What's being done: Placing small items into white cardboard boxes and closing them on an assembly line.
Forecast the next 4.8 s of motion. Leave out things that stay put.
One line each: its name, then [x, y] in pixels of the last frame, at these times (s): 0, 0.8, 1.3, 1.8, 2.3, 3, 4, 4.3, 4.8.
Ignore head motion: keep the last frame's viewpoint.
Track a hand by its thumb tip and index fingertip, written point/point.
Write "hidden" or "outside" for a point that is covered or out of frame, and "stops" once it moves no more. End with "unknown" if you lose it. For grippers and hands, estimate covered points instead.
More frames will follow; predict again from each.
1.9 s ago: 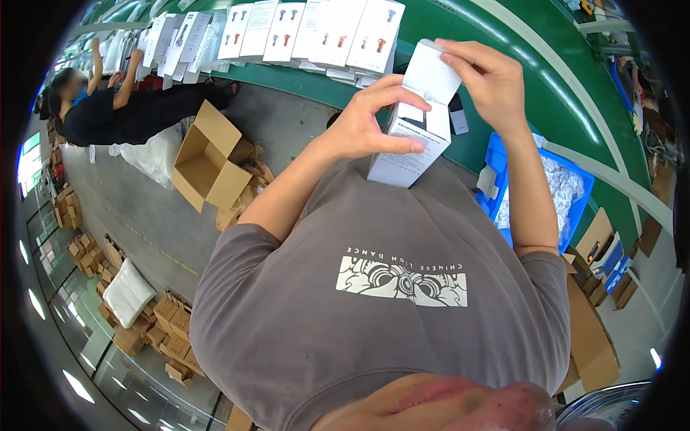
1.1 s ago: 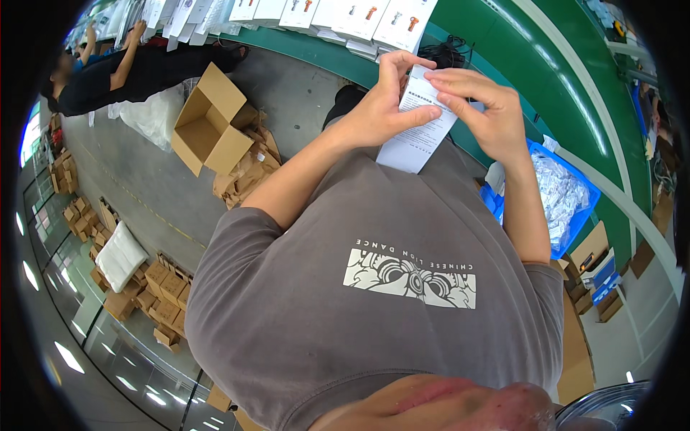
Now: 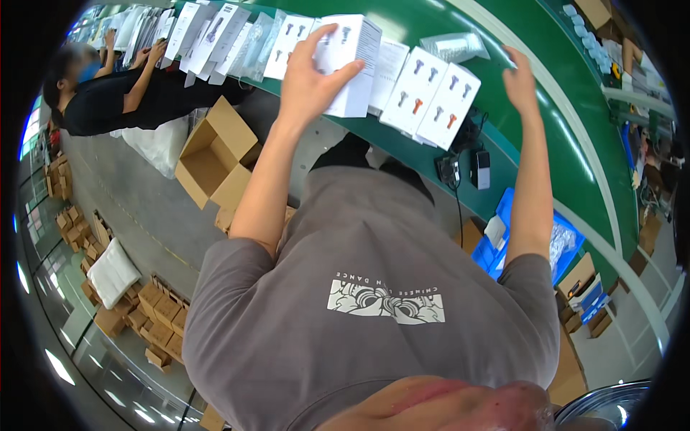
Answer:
white product box: [347, 65] [390, 69] stops
white product box: hidden [194, 19] [225, 60] [283, 104] [290, 119] [302, 118] [373, 153] [406, 166] [453, 186]
bubble-wrapped handheld fan: [455, 47] [535, 47] [264, 15] [326, 131] [217, 33] [247, 66] [353, 101] [407, 124] [489, 163]
small clear accessory packet: hidden hidden hidden hidden hidden hidden hidden [521, 257] [510, 174]
left hand: [358, 69]/[332, 29] [196, 24]/[185, 21] [218, 29]/[237, 27] [207, 115]/[247, 86] [275, 65]/[287, 50] [283, 71]/[302, 62] [359, 92]/[370, 87] [408, 110]/[413, 106] [476, 143]/[471, 125]
right hand: [508, 70]/[505, 46] [548, 48]/[547, 55] [387, 19]/outside [352, 100]/[345, 84] outside [293, 85]/[301, 70] [520, 230]/[521, 236] [525, 249]/[524, 251] [529, 180]/[530, 167]

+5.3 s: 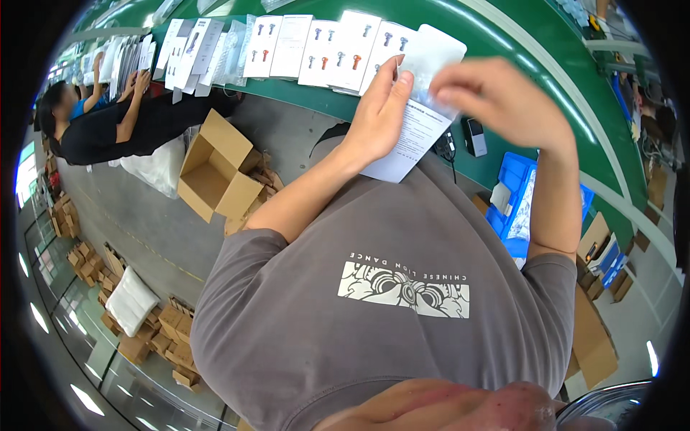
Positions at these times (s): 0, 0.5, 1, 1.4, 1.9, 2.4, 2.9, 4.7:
white product box: [413, 131] [394, 125] [380, 119] [377, 116] [367, 113] [312, 99] [310, 35] [322, 41]
bubble-wrapped handheld fan: hidden hidden hidden hidden hidden outside outside [303, 105]
left hand: [410, 76]/[406, 60] [393, 97]/[394, 67] [394, 106]/[397, 81] [395, 103]/[390, 84] [382, 90]/[361, 56] [320, 118]/[293, 60] [322, 39]/[297, 15] [165, 143]/[206, 99]
right hand: [439, 101]/[438, 89] [417, 108]/[415, 103] [418, 95]/[406, 83] [406, 58]/[396, 46] [383, 75]/[372, 64] [343, 73]/[324, 67] [470, 39]/[476, 41] [255, 134]/[248, 110]

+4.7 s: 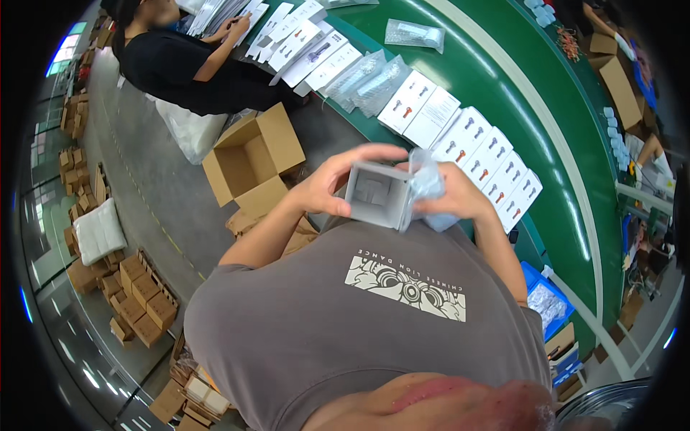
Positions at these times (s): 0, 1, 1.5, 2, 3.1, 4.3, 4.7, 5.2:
white product box: [378, 195] [456, 219] [502, 266] [497, 284] [505, 311] [501, 304] [501, 304] [500, 297]
bubble-wrapped handheld fan: [430, 190] [479, 190] [484, 232] [492, 250] hidden hidden hidden hidden
left hand: [355, 184]/[395, 157] [482, 184]/[480, 178] [517, 238]/[512, 234] [518, 258]/[510, 253] [518, 294]/[520, 280] [507, 302]/[511, 277] [508, 302]/[512, 273] [507, 298]/[512, 268]
right hand: [419, 216]/[404, 179] [480, 218]/[496, 197] [554, 291]/[557, 286] [538, 304]/[534, 309] [517, 304]/[513, 299] [522, 294]/[522, 286] [520, 296]/[520, 292] [519, 296]/[517, 289]

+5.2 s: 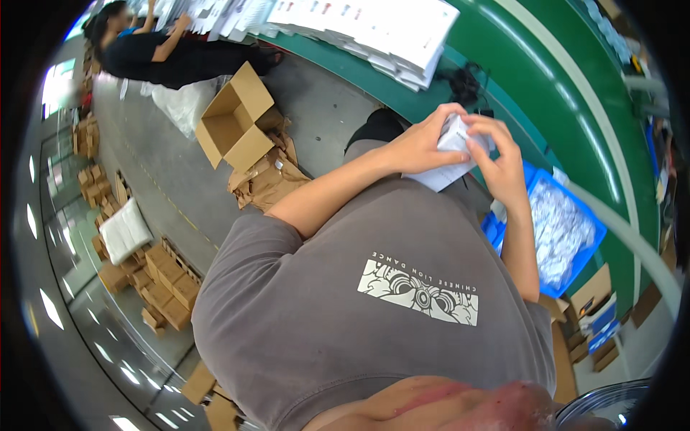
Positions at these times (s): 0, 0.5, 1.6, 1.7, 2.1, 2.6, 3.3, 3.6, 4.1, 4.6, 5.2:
white product box: [445, 154] outside outside stops
white product box: hidden hidden [227, 4] outside outside [269, 27] [339, 59] [376, 85] [423, 112] [464, 160] [414, 116]
bubble-wrapped handheld fan: hidden outside outside outside outside [298, 12] outside outside [465, 95] [520, 163] [416, 96]
left hand: [462, 158]/[456, 113] outside [227, 15]/[215, 11] [229, 12]/[215, 8] outside [222, 1]/outside outside/[364, 1] [398, 43]/[402, 26] [449, 77]/[458, 63] [492, 141]/[497, 128] [431, 74]/[442, 73]
right hand: [475, 146]/[469, 136] outside outside outside outside [341, 17]/[349, 15] outside [422, 42]/[441, 23] [483, 105]/[483, 106] [540, 157]/[531, 163] [547, 182]/[539, 181]

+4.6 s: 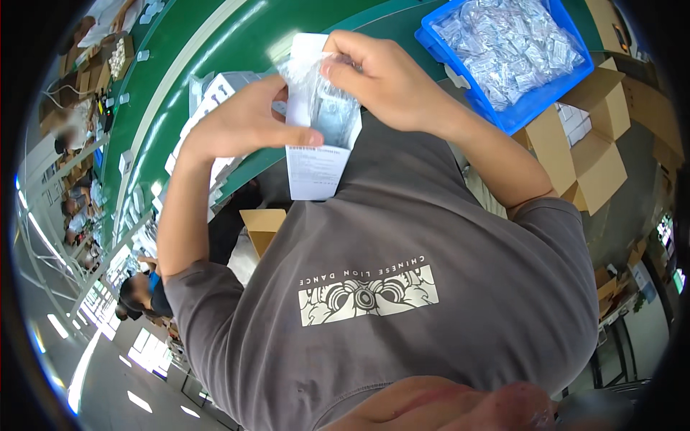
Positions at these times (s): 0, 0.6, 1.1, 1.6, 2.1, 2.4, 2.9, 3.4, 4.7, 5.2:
white product box: [318, 151] [296, 152] [311, 141] [327, 135] [317, 148] [309, 145] [302, 147] [307, 152] [295, 173] [210, 223]
bubble-wrapped handheld fan: [327, 99] [285, 136] [292, 102] hidden hidden hidden hidden hidden hidden hidden
small clear accessory packet: hidden hidden [490, 22] [304, 89] hidden hidden hidden hidden hidden hidden
left hand: [302, 122]/[308, 95] [261, 127]/[269, 109] [256, 108]/[267, 100] [275, 87]/[291, 82] [263, 100]/[275, 95] [261, 106]/[262, 100] [287, 140]/[282, 120] [293, 144]/[284, 129] [288, 155]/[252, 140] [201, 217]/[182, 214]
right hand: [326, 70]/[338, 77] [423, 26]/[422, 34] [477, 22]/[487, 21] [304, 81]/[297, 74] [310, 122]/[312, 119] [288, 133]/[287, 116] [277, 110]/[269, 106] [294, 102]/[282, 102] [277, 155]/[268, 158] [200, 134]/[190, 129]

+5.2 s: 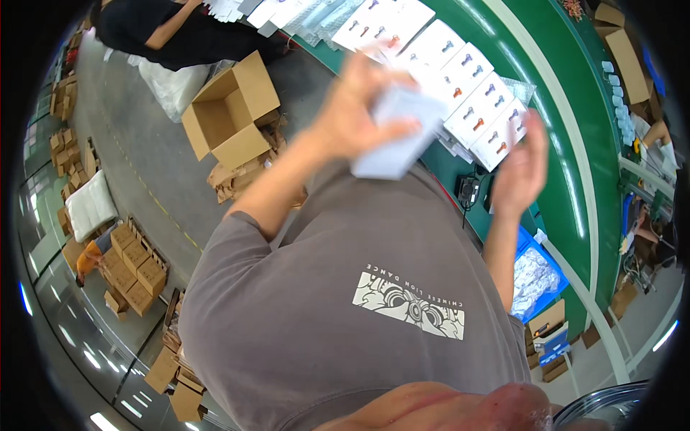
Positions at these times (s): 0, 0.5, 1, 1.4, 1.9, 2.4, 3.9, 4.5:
white product box: [399, 131] [365, 12] [366, 9] [366, 9] [366, 9] [366, 9] [366, 9] hidden
white product box: hidden [297, 4] [297, 4] [297, 4] [303, 2] outside [373, 123] [395, 184]
white product box: hidden outside [283, 0] outside outside hidden hidden hidden
bubble-wrapped handheld fan: [519, 91] [522, 100] [505, 106] [510, 110] [533, 95] [565, 55] [470, 66] [448, 96]
left hand: [409, 118]/[408, 75] outside [261, 26]/[254, 13] [266, 17]/outside [288, 23]/[279, 8] [274, 8]/[269, 5] [391, 55]/[412, 47] [393, 118]/[419, 110]
right hand: [527, 149]/[528, 128] [543, 111]/[542, 95] [520, 117]/[509, 95] [523, 124]/[520, 106] [537, 104]/[542, 91] [557, 61]/[564, 51] [478, 75]/[502, 43] [453, 109]/[457, 73]

